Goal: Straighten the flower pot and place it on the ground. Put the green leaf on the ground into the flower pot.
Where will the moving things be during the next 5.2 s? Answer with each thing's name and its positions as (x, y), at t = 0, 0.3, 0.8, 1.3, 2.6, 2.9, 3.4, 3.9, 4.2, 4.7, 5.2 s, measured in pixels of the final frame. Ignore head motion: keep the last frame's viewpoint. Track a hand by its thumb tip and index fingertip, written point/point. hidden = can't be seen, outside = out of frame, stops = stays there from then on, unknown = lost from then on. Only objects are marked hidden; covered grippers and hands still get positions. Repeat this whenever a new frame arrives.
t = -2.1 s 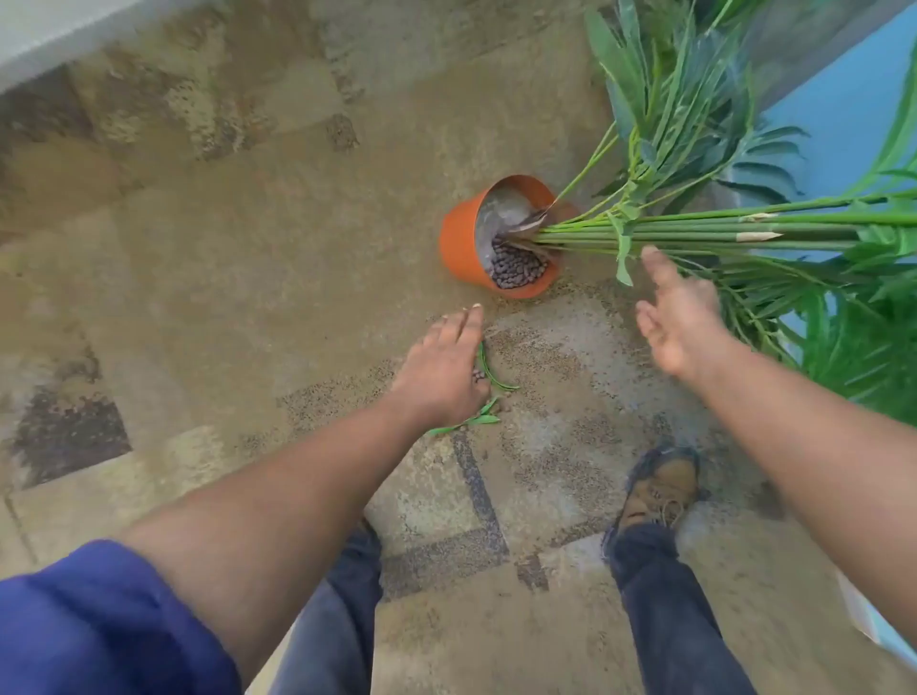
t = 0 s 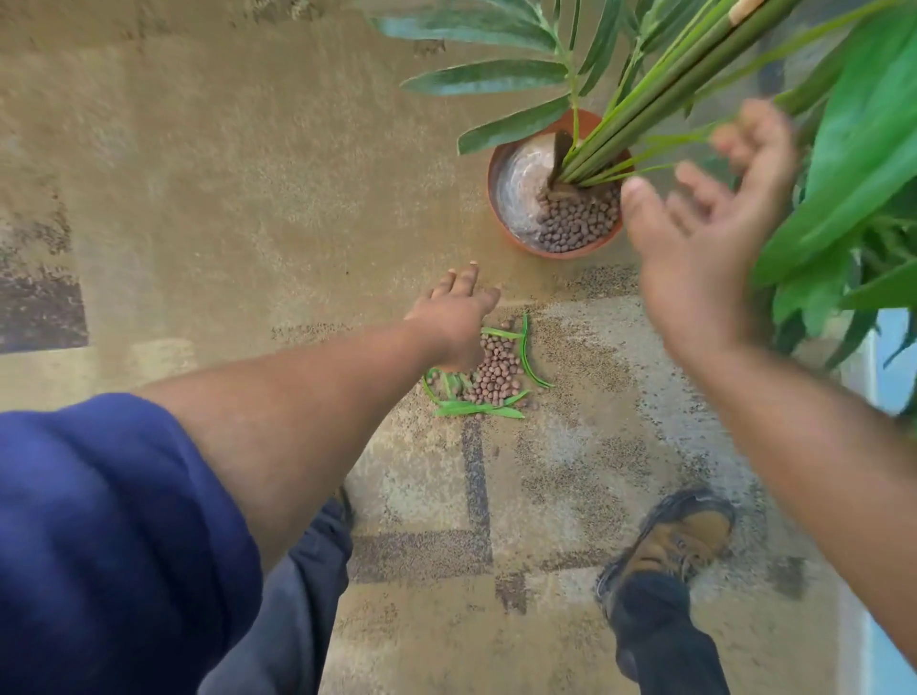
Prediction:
curved green leaf: (526, 351) (526, 351) (524, 339) (547, 344) (569, 247) (533, 199) (547, 176) (519, 181) stops
short green leaf: hidden (437, 346) (437, 346) (435, 345) (511, 163) (512, 171) stops
left hand: (463, 354)/(492, 284) (433, 408)/(440, 357) (450, 413)/(445, 365) (435, 374)/(424, 357) (512, 225)/(518, 199) (502, 237)/(510, 192) (489, 264)/(520, 204) (492, 268)/(518, 206) (490, 268)/(519, 208) (452, 375)/(456, 348) (458, 366)/(460, 347)
right hand: (619, 218)/(695, 162) (550, 407)/(552, 381) (512, 409)/(513, 380) (529, 397)/(534, 398) (547, 283)/(557, 267) (530, 260)/(534, 254) (550, 223)/(548, 221) (557, 243)/(551, 210) (553, 294)/(551, 243) (515, 373)/(505, 346) (514, 364)/(513, 364)

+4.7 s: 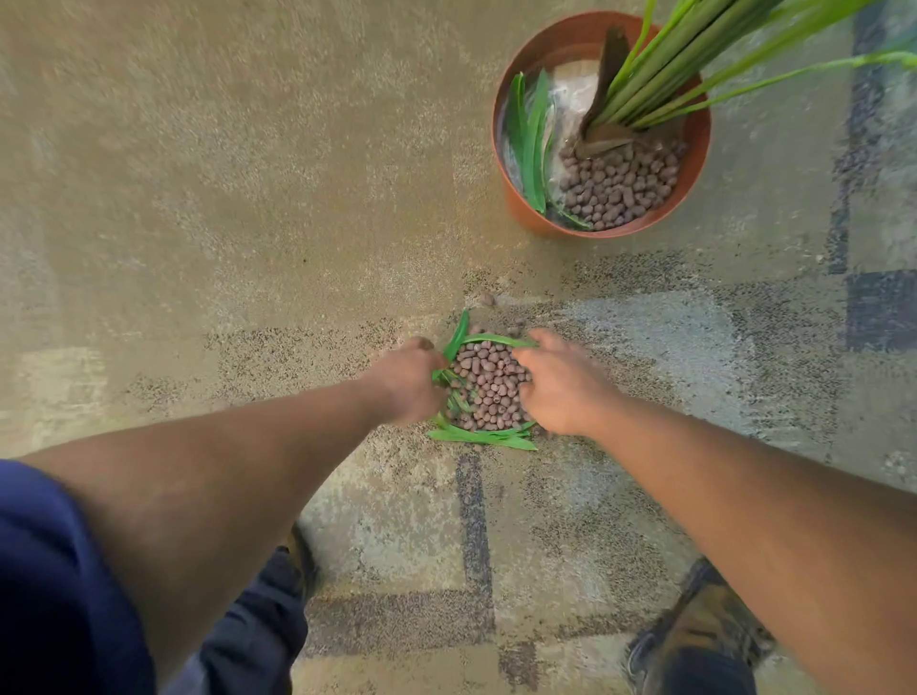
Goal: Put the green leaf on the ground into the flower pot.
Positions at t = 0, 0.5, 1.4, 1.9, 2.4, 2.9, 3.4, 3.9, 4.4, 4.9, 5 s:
long bright green leaf: (456, 338) (454, 334) (498, 326) (572, 74) (559, 74) (559, 105) stops
light green leaf: (497, 340) (493, 336) (582, 298) (722, 143) (627, 185) (634, 175) stops
thin green leaf: (456, 375) (456, 375) (456, 375) (456, 375) (456, 375) (456, 375) (433, 387) (428, 401) (450, 356) (542, 113) (541, 100)
narrow green leaf: (484, 440) (484, 440) (484, 440) (484, 440) (484, 440) (484, 440) (484, 440) (487, 441) (496, 431) (577, 134) (567, 124)
left hand: (443, 398)/(448, 361) (451, 386)/(454, 359) (485, 362)/(491, 346) (542, 159)/(564, 113) (520, 179)/(556, 151) (527, 214)/(542, 179) (410, 379)/(435, 347) (408, 370)/(419, 375) (429, 326)/(435, 325) (528, 146)/(528, 126) (523, 164)/(531, 137)
right hand: (527, 395)/(513, 358) (526, 383)/(525, 383) (532, 316)/(527, 327) (677, 172)/(679, 153) (627, 166)/(650, 142) (625, 209)/(641, 196) (534, 427)/(530, 391) (537, 439)/(531, 423) (448, 399)/(457, 370) (553, 170)/(543, 163) (543, 164)/(550, 134)

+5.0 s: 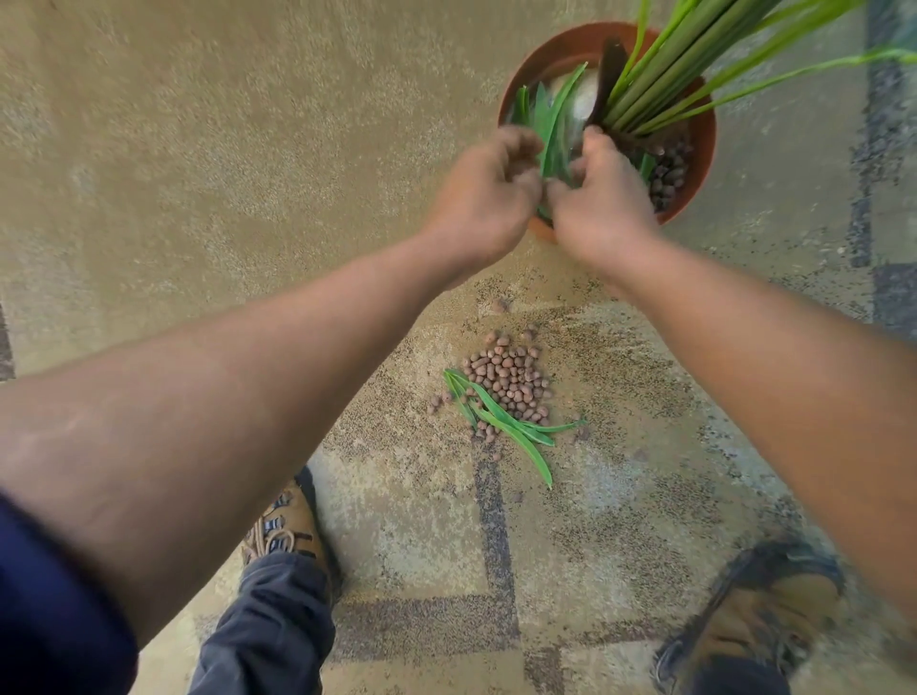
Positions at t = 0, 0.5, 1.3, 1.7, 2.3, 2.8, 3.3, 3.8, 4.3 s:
narrow green leaf: (569, 136) (556, 152) (556, 152) (556, 152) (556, 152) hidden hidden hidden hidden
green leaf sprig: (461, 397) (461, 397) (477, 416) (469, 408) (498, 340) (601, 206) (600, 186) stops
small straight green leaf: (553, 427) (553, 427) (530, 435) (528, 421) (531, 418) stops
left hand: (527, 177)/(534, 150) (503, 256)/(535, 210) (450, 413)/(459, 392) (430, 391)/(443, 383) (464, 316)/(472, 295) (557, 208)/(566, 194) (540, 272)/(550, 188) (533, 290)/(547, 194) (468, 423)/(501, 384)
right hand: (547, 176)/(553, 146) (561, 267)/(560, 248) (564, 471)/(540, 450) (544, 463)/(537, 459) (483, 345)/(511, 294) (635, 197)/(614, 180) (619, 206)/(620, 206) (597, 244)/(601, 208) (535, 419)/(521, 399)

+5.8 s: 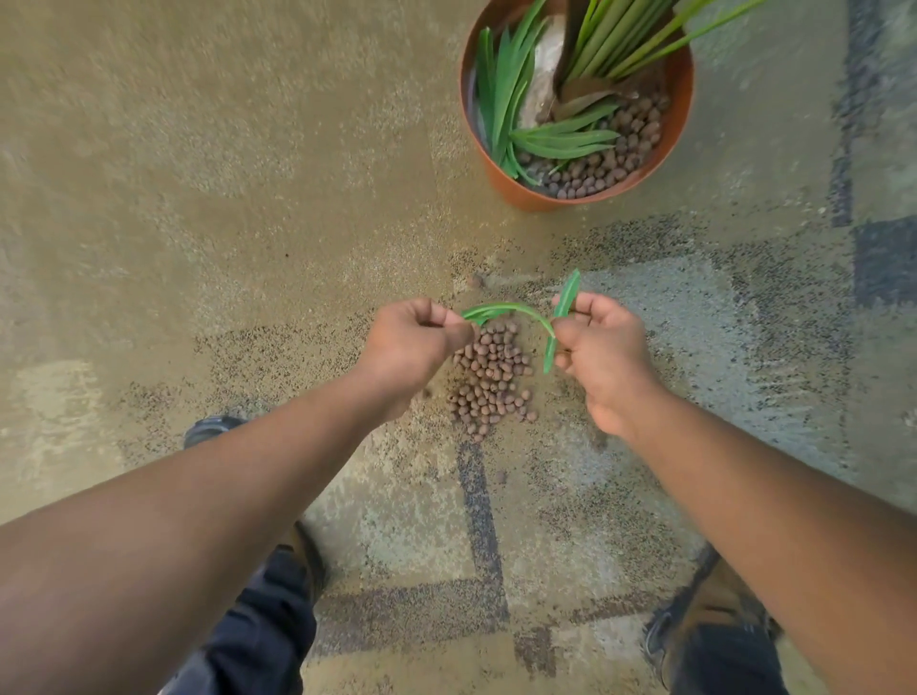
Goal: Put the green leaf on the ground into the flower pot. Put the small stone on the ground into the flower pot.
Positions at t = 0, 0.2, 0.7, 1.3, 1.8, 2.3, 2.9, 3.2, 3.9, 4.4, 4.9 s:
pair of long green leaves: (494, 311) (503, 239) (492, 16) (548, 191) (527, 135) (507, 105) (516, 133) stops
small straight green leaf: (562, 315) (620, 215) (630, 124) (642, 125) (612, 138) (616, 125) (614, 145) stops
few small brown stones: (416, 390) (416, 390) (416, 390) (416, 390) (416, 390) (416, 390) (416, 390) (412, 391) (428, 390) (526, 147) (540, 167)
small brown stone: hidden (599, 437) (599, 437) (599, 437) (599, 437) (599, 437) (599, 437) (592, 431) (577, 419) (583, 160) hidden
left hand: (470, 337)/(461, 336) (495, 274)/(475, 268) (529, 115)/(527, 107) (511, 147)/(526, 154) (517, 152)/(515, 104) (525, 165)/(514, 148) (473, 299)/(477, 251) (426, 426)/(419, 389) (424, 398)/(441, 393) (539, 159)/(545, 125) (477, 326)/(487, 290)
right hand: (554, 332)/(559, 303) (603, 232)/(610, 205) (615, 143)/(619, 135) (636, 136)/(634, 128) (555, 152)/(596, 143) (588, 171)/(603, 169) (546, 332)/(550, 334) (578, 422)/(615, 416) (571, 414)/(572, 406) (567, 153)/(593, 146) (549, 329)/(547, 313)

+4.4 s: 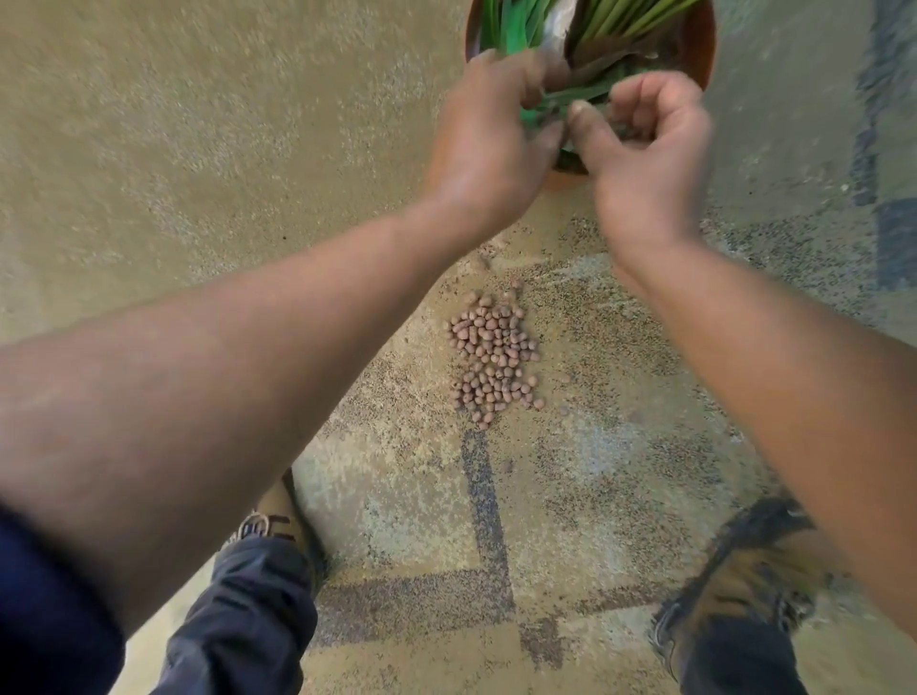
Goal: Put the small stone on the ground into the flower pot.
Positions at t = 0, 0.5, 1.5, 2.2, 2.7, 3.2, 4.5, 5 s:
few small brown stones: (536, 112) (549, 137) (549, 137) (549, 137) (549, 137) (549, 137) hidden hidden
handful of brown stones: hidden (467, 377) (467, 378) (469, 379) (467, 381) (459, 391) (526, 127) (541, 143)
handful of brown stones: hidden (531, 393) (528, 387) (546, 392) (548, 372) (544, 380) (586, 141) (556, 113)
left hand: (550, 122)/(557, 84) (483, 308)/(493, 269) (459, 391)/(474, 367) (456, 397)/(470, 371) (457, 395)/(472, 381) (454, 404)/(461, 398) (529, 140)/(527, 91) (465, 321)/(478, 257)
right hand: (581, 114)/(609, 105) (558, 310)/(556, 292) (544, 409)/(530, 389) (541, 399)/(543, 404) (532, 381)/(533, 379) (528, 393)/(531, 391) (578, 131)/(591, 123) (542, 314)/(538, 278)

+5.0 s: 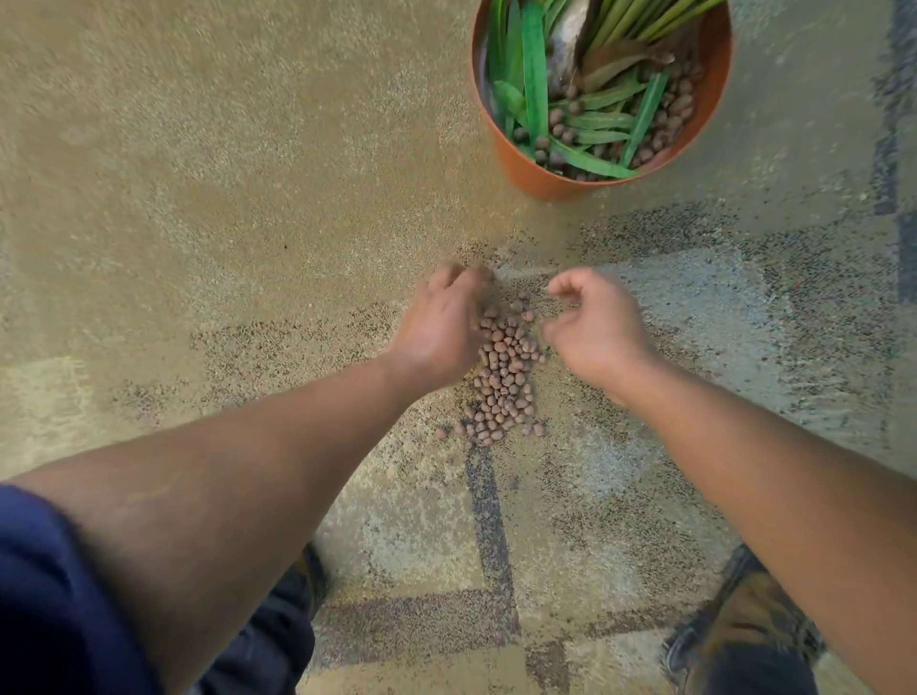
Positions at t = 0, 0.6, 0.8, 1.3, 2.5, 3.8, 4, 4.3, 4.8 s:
handful of brown stones: (490, 315) (498, 325) (491, 335) (488, 334) (538, 135) (550, 138) stops
handful of brown stones: (523, 311) (517, 331) (524, 347) (544, 344) (601, 139) (572, 127) stops
left hand: (470, 333)/(484, 266) (480, 344)/(512, 308) (481, 342)/(497, 326) (486, 334)/(496, 327) (536, 137)/(549, 102) (477, 389)/(487, 331) (474, 378)/(487, 340) (486, 373)/(492, 356) (494, 372)/(496, 370)
right hand: (550, 326)/(545, 289) (522, 350)/(514, 326) (523, 353)/(519, 342) (534, 352)/(532, 339) (581, 153)/(596, 124) (523, 391)/(536, 353) (537, 389)/(535, 376) (523, 393)/(523, 379) (516, 390)/(520, 385)

